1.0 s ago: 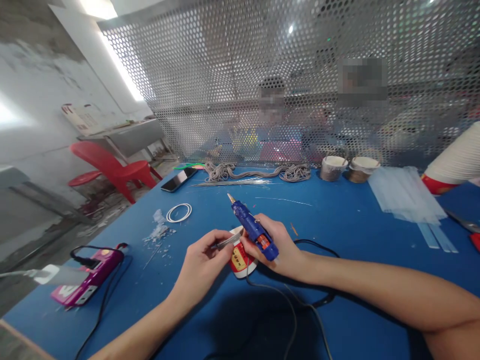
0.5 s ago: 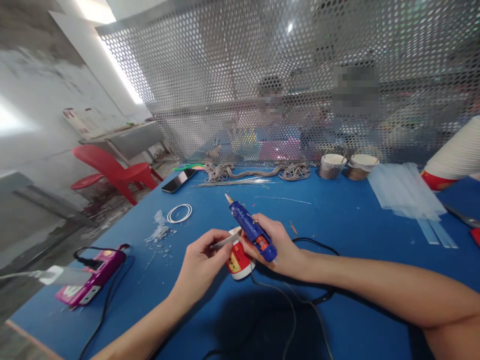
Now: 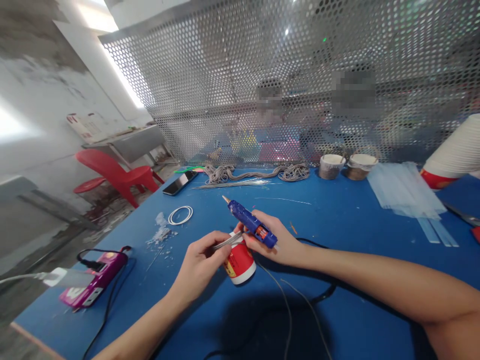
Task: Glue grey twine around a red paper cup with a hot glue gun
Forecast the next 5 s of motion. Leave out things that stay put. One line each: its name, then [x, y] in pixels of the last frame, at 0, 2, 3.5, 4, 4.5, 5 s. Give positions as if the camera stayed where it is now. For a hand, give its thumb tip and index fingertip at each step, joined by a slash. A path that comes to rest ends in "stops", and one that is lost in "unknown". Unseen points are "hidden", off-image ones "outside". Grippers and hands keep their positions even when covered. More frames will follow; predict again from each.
red paper cup: [239, 259] [229, 229] stops
blue hot glue gun: [251, 223] [264, 225] [258, 245] [261, 240] [259, 247] [262, 242]
grey twine strand: [263, 268] [245, 257] stops
left hand: [230, 244]/[236, 247] [210, 235]/[209, 227] [225, 232]/[228, 229] [223, 233]/[229, 229] stops
right hand: [245, 239]/[243, 232] [259, 240]/[262, 238] [253, 252]/[264, 258] [255, 249]/[266, 256] stops

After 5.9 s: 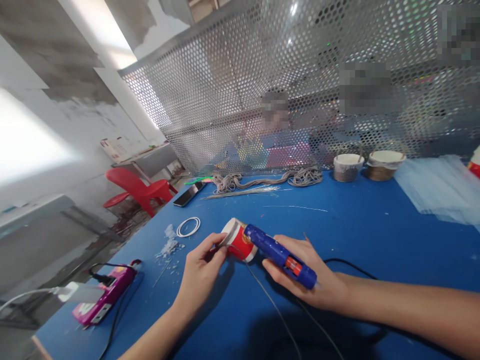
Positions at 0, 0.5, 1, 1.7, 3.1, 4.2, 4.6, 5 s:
red paper cup: [239, 241] [257, 266] [261, 268] [259, 278] [239, 247] [233, 235] [233, 235] [235, 241]
blue hot glue gun: [279, 256] [269, 250] [270, 246] [269, 253] [279, 241] [267, 260] [266, 262] [265, 265]
grey twine strand: [255, 277] [266, 292] [270, 297] [260, 309] [252, 288] [245, 268] [245, 268] [246, 274]
left hand: [229, 246]/[236, 243] [249, 257]/[255, 251] [250, 260]/[258, 260] [246, 260]/[252, 265] [223, 247]/[226, 257] [228, 245]/[233, 254] [227, 246]/[232, 255] [226, 248]/[235, 245]
right hand: [266, 266]/[273, 270] [258, 267]/[267, 257] [261, 262]/[268, 254] [265, 265]/[268, 261] [266, 257]/[267, 251] [264, 272]/[272, 276] stops

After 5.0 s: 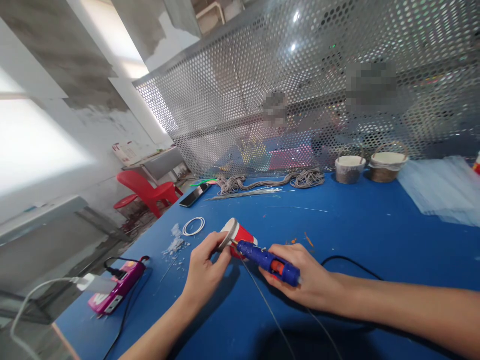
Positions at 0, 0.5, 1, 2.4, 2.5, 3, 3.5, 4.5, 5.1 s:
red paper cup: [239, 238] [237, 241] [238, 241] [237, 244] [237, 245] [238, 241] [245, 238] [264, 265] [261, 271]
blue hot glue gun: [267, 262] [270, 254] [271, 251] [274, 241] [274, 243] [271, 259] [272, 251] [271, 239] [271, 244]
grey twine strand: [248, 270] [248, 271] [247, 271] [245, 274] [245, 275] [247, 273] [264, 281] [277, 291] [272, 295]
left hand: [230, 244]/[238, 242] [230, 246]/[237, 238] [229, 246]/[237, 239] [223, 248]/[230, 242] [222, 249]/[231, 242] [228, 246]/[236, 240] [246, 251]/[251, 246] [254, 258]/[261, 254] [249, 256]/[255, 260]
right hand: [265, 271]/[274, 275] [266, 264]/[275, 271] [266, 261]/[277, 269] [268, 256]/[283, 264] [267, 257]/[283, 265] [265, 270]/[280, 278] [259, 261]/[259, 249] [266, 252]/[270, 249] [265, 255]/[271, 253]

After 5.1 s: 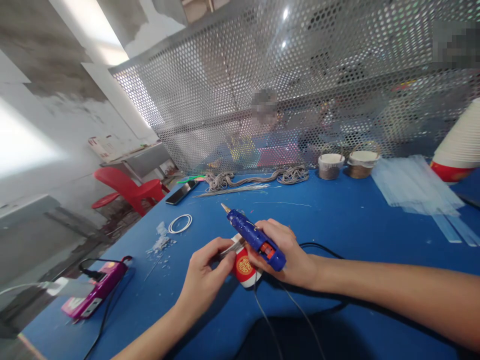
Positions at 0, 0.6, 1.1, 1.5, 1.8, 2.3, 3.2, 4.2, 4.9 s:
red paper cup: [245, 264] [242, 266] [243, 260] [241, 259] [228, 235] [224, 230] [223, 235] [222, 240] [225, 239]
blue hot glue gun: [255, 238] [254, 238] [252, 237] [251, 244] [267, 230] [258, 255] [256, 252] [256, 254] [261, 252]
grey twine strand: [255, 286] [257, 287] [262, 283] [262, 286] [238, 269] [232, 260] [234, 266] [232, 271] [233, 271]
left hand: [234, 251]/[240, 254] [230, 257]/[235, 262] [230, 247]/[238, 250] [233, 252]/[236, 258] [216, 243]/[218, 250] [215, 240]/[219, 246] [216, 242]/[223, 245] [210, 244]/[220, 244] [215, 241]/[222, 242]
right hand: [249, 249]/[254, 247] [248, 251]/[251, 246] [249, 253]/[247, 243] [245, 256]/[245, 248] [252, 242]/[254, 237] [251, 265]/[258, 269] stops

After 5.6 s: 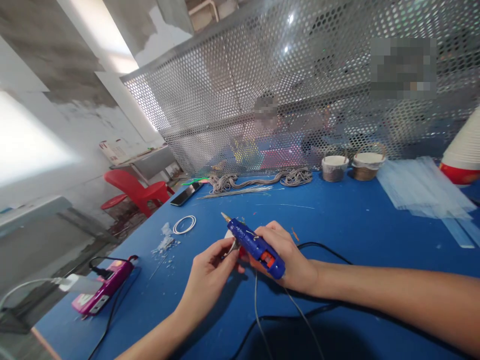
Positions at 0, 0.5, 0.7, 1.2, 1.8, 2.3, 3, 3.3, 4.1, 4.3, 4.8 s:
red paper cup: [240, 248] [248, 256] [250, 258] [247, 260] [248, 266] [247, 269] [246, 267] [245, 265] [243, 235] stops
blue hot glue gun: [255, 246] [258, 238] [255, 236] [251, 237] [253, 239] [253, 242] [253, 238] [259, 229] [262, 218] [262, 218] [262, 228]
grey twine strand: [256, 280] [257, 283] [255, 283] [250, 286] [248, 291] [246, 294] [249, 293] [269, 281] [257, 262] stops
left hand: [241, 250]/[245, 244] [243, 254]/[248, 251] [241, 252]/[244, 253] [237, 250]/[239, 253] [237, 254]/[244, 256] [234, 250]/[241, 259] [236, 253]/[236, 262] [234, 252]/[234, 264] [206, 236]/[212, 227] [196, 243]/[205, 253] [234, 246]/[241, 232]
right hand: [247, 258]/[254, 254] [253, 249]/[258, 247] [251, 248]/[256, 245] [249, 255]/[252, 245] [250, 252]/[253, 247] [249, 255]/[253, 249] [249, 256]/[252, 247] [255, 247]/[252, 238] [257, 236]/[259, 229] [258, 235]/[259, 227] [260, 242]/[257, 233]

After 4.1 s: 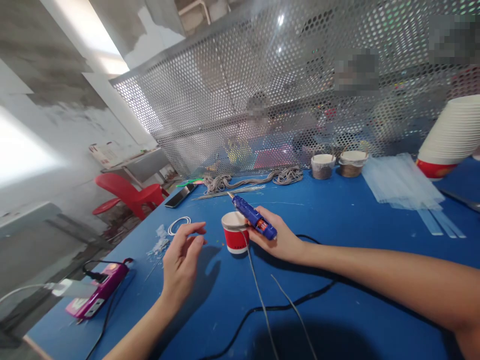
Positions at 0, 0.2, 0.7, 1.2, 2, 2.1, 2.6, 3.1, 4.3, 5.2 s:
red paper cup: [235, 233] [237, 231] [237, 233] [238, 233] [224, 230] [224, 230] [223, 226] [223, 229] [224, 237] [224, 236]
blue hot glue gun: [253, 216] [254, 216] [255, 226] [256, 225] [257, 246] [257, 246] [252, 250] [253, 245] stops
grey twine strand: [250, 258] [251, 256] [252, 259] [253, 262] [235, 258] [235, 257] [234, 257] [235, 256] [230, 263] [229, 264]
left hand: [199, 235]/[205, 227] [190, 242]/[199, 252] [227, 244]/[234, 231] [235, 237]/[241, 232] [215, 233]/[216, 232] [216, 234]/[217, 233] [219, 235]/[220, 235] [218, 235]/[220, 235] [211, 237]/[222, 232] [210, 239]/[220, 237]
right hand: [249, 234]/[251, 227] [251, 233]/[251, 225] [253, 240]/[250, 231] [252, 239]/[249, 231] [248, 254]/[256, 259] [248, 256]/[255, 260] [250, 258]/[255, 261] [251, 255]/[255, 259] [249, 249]/[262, 255] [249, 249]/[263, 255]

